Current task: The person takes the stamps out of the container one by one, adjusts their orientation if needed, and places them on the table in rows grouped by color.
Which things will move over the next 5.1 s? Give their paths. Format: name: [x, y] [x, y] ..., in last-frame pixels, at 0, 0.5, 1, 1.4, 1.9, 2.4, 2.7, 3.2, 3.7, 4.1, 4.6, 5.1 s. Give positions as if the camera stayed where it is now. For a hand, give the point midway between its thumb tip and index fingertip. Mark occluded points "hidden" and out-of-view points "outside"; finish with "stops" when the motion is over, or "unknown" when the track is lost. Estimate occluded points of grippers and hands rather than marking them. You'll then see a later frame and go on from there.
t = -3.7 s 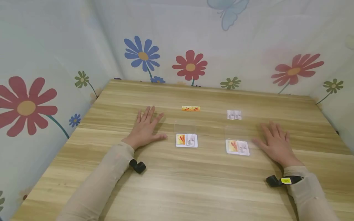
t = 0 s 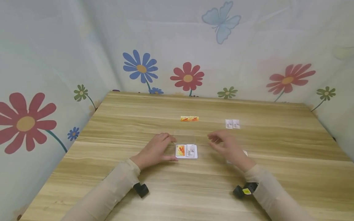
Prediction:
right hand: [204, 139] [195, 142] [189, 143] [185, 145] [180, 146] [177, 147] stops

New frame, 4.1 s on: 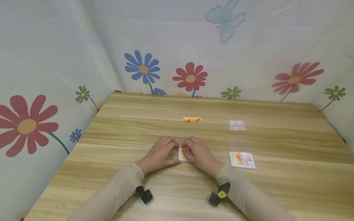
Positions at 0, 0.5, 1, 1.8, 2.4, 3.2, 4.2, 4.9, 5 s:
yellow and red stamp: [184, 152] [184, 152] [184, 152] [184, 153] [186, 149] [193, 139] [201, 123] [204, 118] [205, 118]
right hand: [179, 149] [179, 148] [180, 149] [182, 147] [186, 145] [193, 136] [201, 121] [205, 116] [205, 116]

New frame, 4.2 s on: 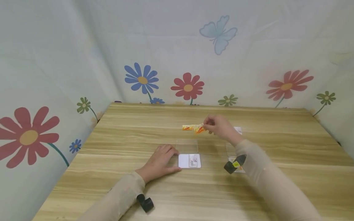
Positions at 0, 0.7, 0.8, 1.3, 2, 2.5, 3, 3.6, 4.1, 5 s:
yellow and red stamp: [200, 129] [202, 124] [203, 124] [206, 125] [206, 127] stops
right hand: [199, 127] [203, 122] [203, 122] [207, 124] [207, 126] [207, 127] [207, 127] [207, 121] [207, 119] [207, 130]

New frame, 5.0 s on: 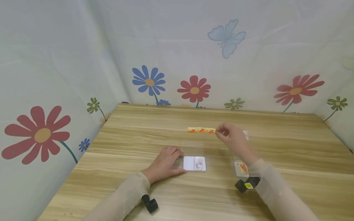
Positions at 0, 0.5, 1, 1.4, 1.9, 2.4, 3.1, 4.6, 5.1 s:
right hand: [212, 132] [207, 143] [203, 150] [199, 155] [197, 157] [196, 158] [195, 158] [196, 157] [198, 156]

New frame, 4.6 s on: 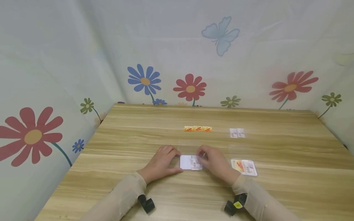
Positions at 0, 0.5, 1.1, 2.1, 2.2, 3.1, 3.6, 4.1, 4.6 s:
white and grey stamp: [196, 162] [197, 161] [200, 158] [209, 145] [210, 144] [227, 133] [234, 129] [242, 127] [248, 128]
right hand: [193, 156] [194, 155] [198, 151] [207, 139] [208, 138] [223, 127] [229, 123] [237, 121] [242, 122]

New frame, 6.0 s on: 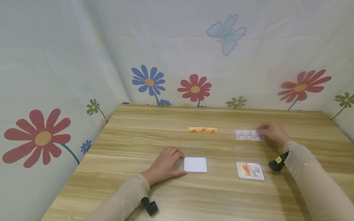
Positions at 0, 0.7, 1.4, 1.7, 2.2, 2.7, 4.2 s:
left hand: [182, 164] [182, 163] [183, 163] [185, 161] [189, 158] [197, 158] [225, 166]
right hand: [251, 131] [253, 130] [256, 129] [258, 129] [257, 133] [255, 140] [246, 158]

